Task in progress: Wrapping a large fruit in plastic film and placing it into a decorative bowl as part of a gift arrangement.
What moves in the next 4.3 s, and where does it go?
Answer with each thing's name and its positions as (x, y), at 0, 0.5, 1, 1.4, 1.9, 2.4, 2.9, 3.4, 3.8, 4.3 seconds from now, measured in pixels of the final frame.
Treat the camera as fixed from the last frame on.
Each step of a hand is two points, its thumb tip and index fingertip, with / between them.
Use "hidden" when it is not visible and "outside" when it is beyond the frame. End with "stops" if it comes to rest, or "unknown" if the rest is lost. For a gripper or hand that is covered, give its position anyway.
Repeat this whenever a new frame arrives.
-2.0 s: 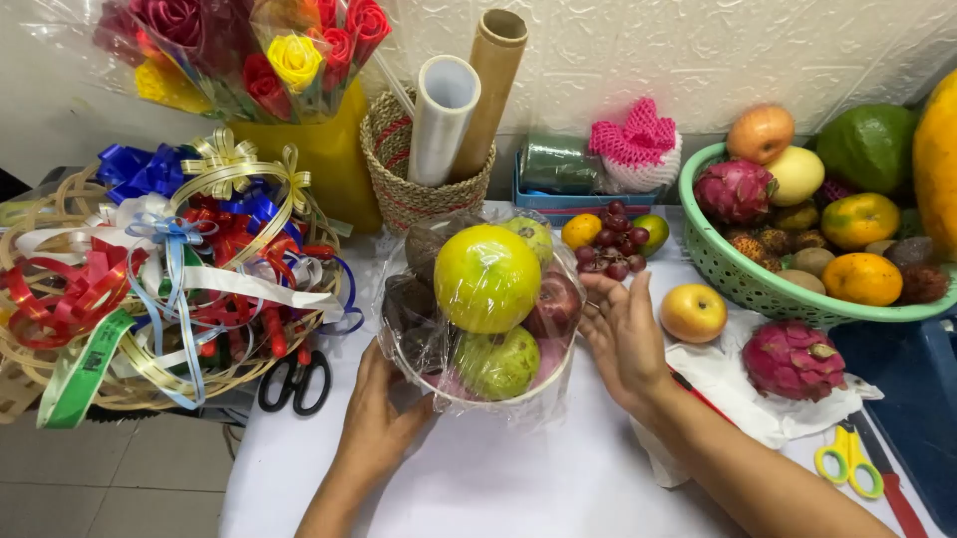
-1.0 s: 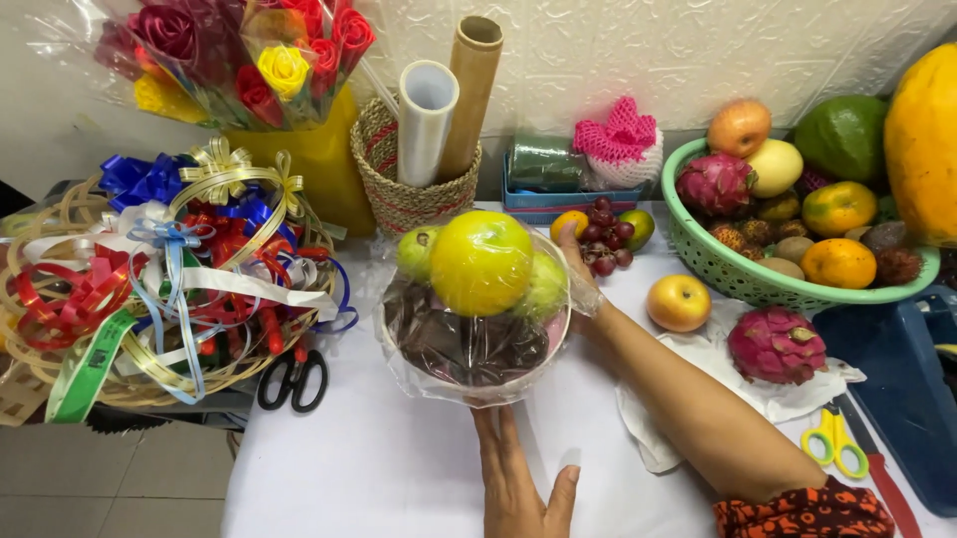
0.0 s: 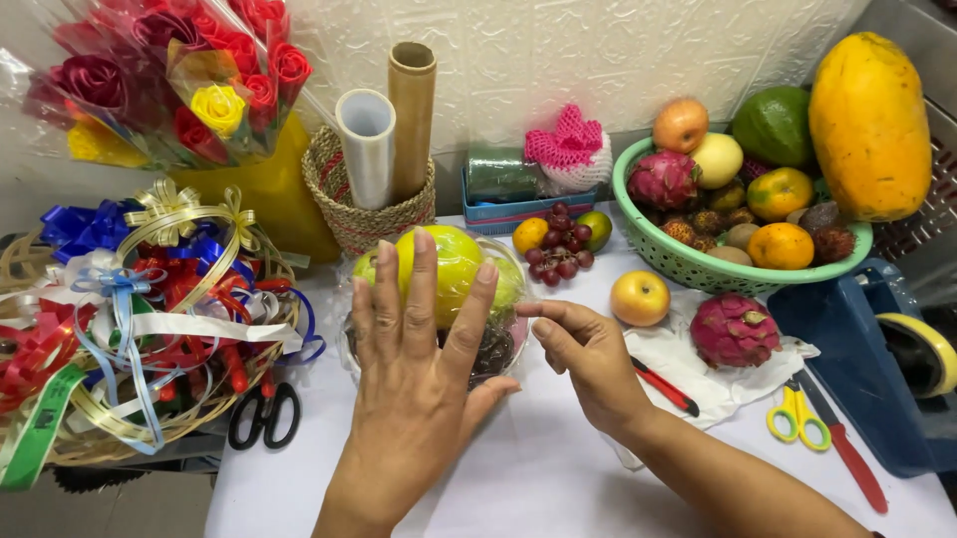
left hand: (523, 392)/(490, 273) (517, 363)/(512, 247) (507, 369)/(513, 255) (508, 370)/(506, 257) (507, 370)/(511, 263) stops
right hand: (536, 326)/(519, 309) (521, 327)/(516, 324) (538, 317)/(539, 326) (538, 325)/(543, 331) (552, 314)/(535, 314) (539, 313)/(532, 297) (536, 310)/(538, 306) (546, 313)/(547, 315) (549, 313)/(552, 318) (562, 316)/(565, 320)

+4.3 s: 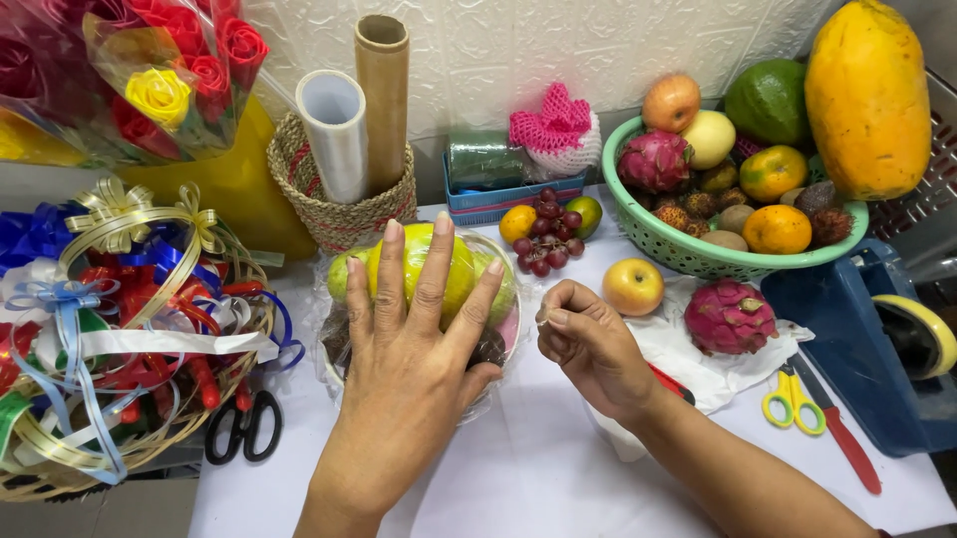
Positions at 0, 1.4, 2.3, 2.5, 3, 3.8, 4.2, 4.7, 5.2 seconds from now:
right hand: (551, 316)/(554, 319) (537, 326)/(549, 303) (527, 331)/(530, 329) (533, 335)/(535, 338) (534, 331)/(522, 327) (533, 303)/(534, 300) (550, 307)/(554, 304) (534, 307)/(547, 293) (533, 292)/(542, 286)

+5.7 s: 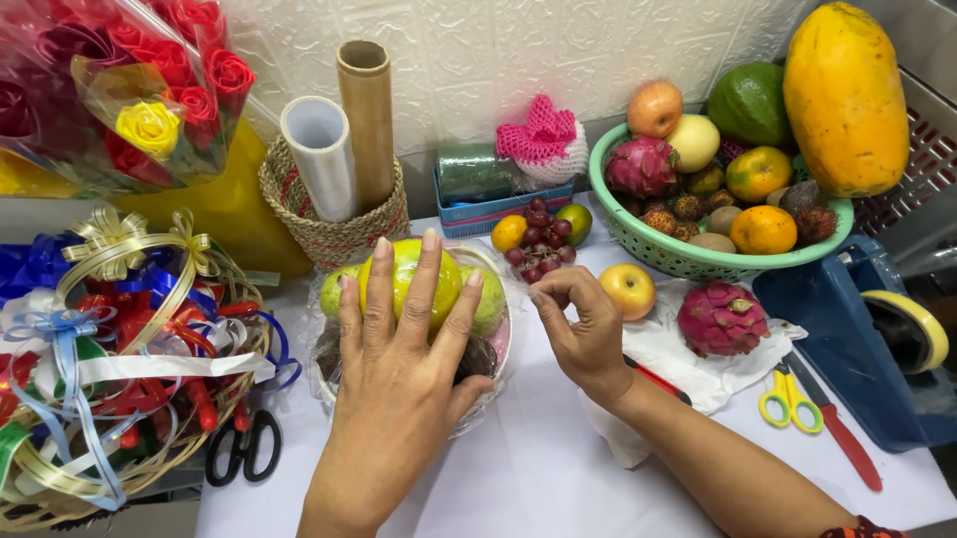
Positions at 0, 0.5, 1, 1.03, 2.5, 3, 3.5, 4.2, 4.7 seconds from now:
bowl of assorted fruit: (413, 332) (411, 335) (410, 332) (411, 332) (408, 336) (407, 334) (409, 336) (390, 346) (394, 341)
left hand: (486, 392)/(481, 281) (484, 392)/(478, 283) (485, 389)/(494, 276) (485, 390)/(495, 277) (489, 391)/(467, 265) (492, 388)/(474, 266) (497, 392)/(479, 268) (383, 323)/(343, 237) (435, 319)/(419, 246)
right hand: (537, 291)/(537, 292) (529, 296)/(529, 296) (536, 333)/(519, 319) (534, 332)/(515, 318) (517, 330)/(518, 346) (516, 332)/(515, 347) (518, 331)/(520, 343) stops

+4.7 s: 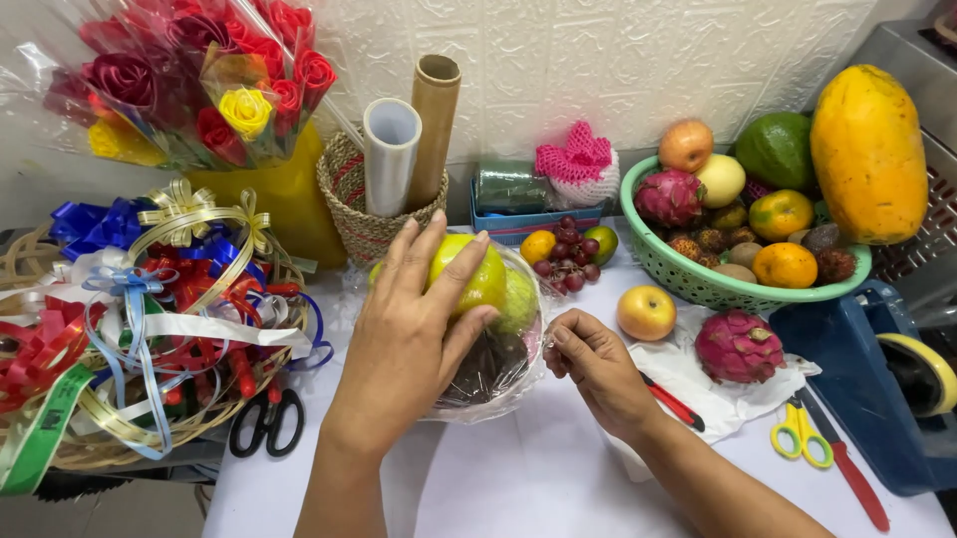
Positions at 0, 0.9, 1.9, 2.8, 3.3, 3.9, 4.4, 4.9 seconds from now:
left hand: (490, 309)/(484, 240) (496, 322)/(482, 233) (525, 319)/(460, 217) (412, 291)/(400, 238) (436, 331)/(412, 251) (434, 329)/(414, 246) (445, 327)/(414, 251) (441, 327)/(418, 239)
right hand: (557, 333)/(555, 344) (565, 325)/(554, 322) (559, 319)/(554, 310) (562, 327)/(549, 313) (546, 333)/(551, 291) (533, 335)/(546, 273) (532, 338)/(552, 277) (535, 336)/(560, 272)

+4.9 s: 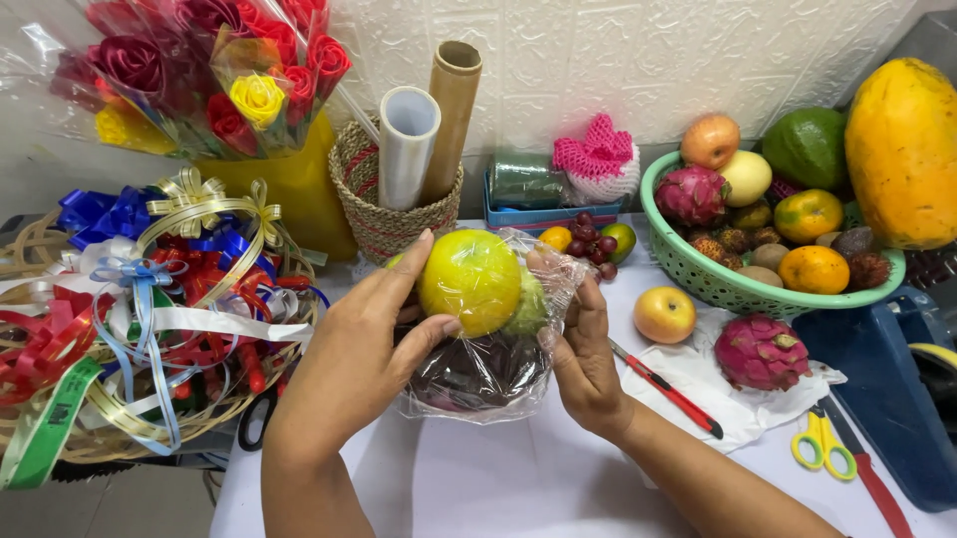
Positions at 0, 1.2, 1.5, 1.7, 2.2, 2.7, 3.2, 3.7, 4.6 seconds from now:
left hand: (453, 326)/(431, 234) (439, 327)/(422, 246) (437, 341)/(418, 239) (435, 339)/(409, 234) (432, 360)/(400, 233) (458, 336)/(451, 245) (465, 310)/(467, 241) (493, 333)/(501, 258) (423, 423)/(412, 396)
right hand: (548, 337)/(576, 271) (552, 332)/(566, 266) (603, 310)/(586, 262) (577, 317)/(588, 261) (568, 340)/(570, 295) (550, 379)/(562, 308) (561, 392)/(563, 334) (557, 399)/(554, 351) (563, 397)/(564, 375)

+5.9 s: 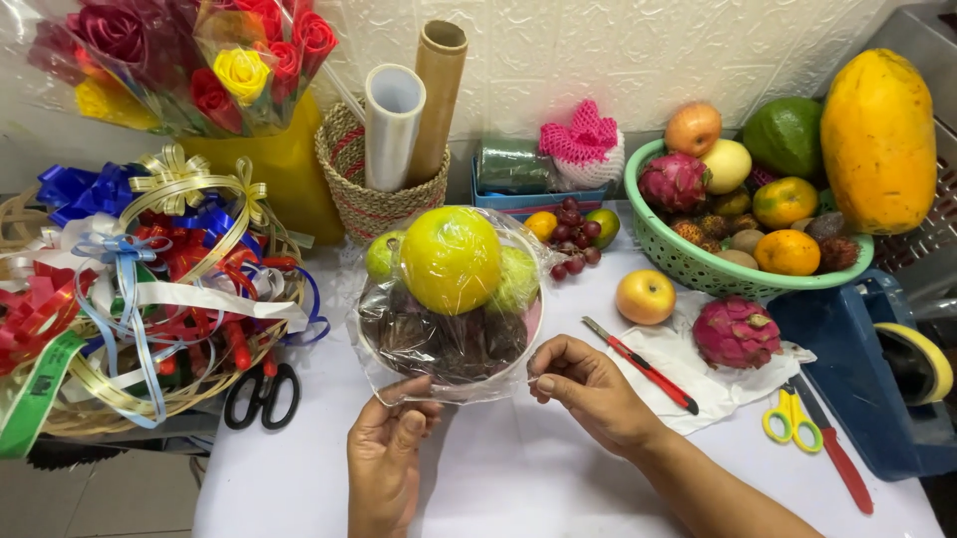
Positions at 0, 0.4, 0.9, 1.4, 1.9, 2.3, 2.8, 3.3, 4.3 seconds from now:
clear plastic film sheet: (450, 311) (450, 313) (450, 314) (449, 313) (446, 314) (446, 313) (446, 310) (453, 307) (471, 300)
left hand: (417, 415)/(422, 381) (436, 413)/(443, 402) (439, 412)/(450, 406) (536, 404)/(523, 367) (515, 397)/(522, 378) (509, 396)/(515, 380) (512, 395)/(521, 383) (547, 437)/(550, 403) (470, 254)/(469, 200)
right hand: (539, 383)/(537, 372) (540, 382)/(538, 375) (545, 372)/(548, 368) (549, 374)/(551, 373) (548, 368)/(550, 366) (542, 363)/(542, 362) (558, 318)/(543, 304) (549, 288)/(529, 270) (541, 291)/(529, 276)

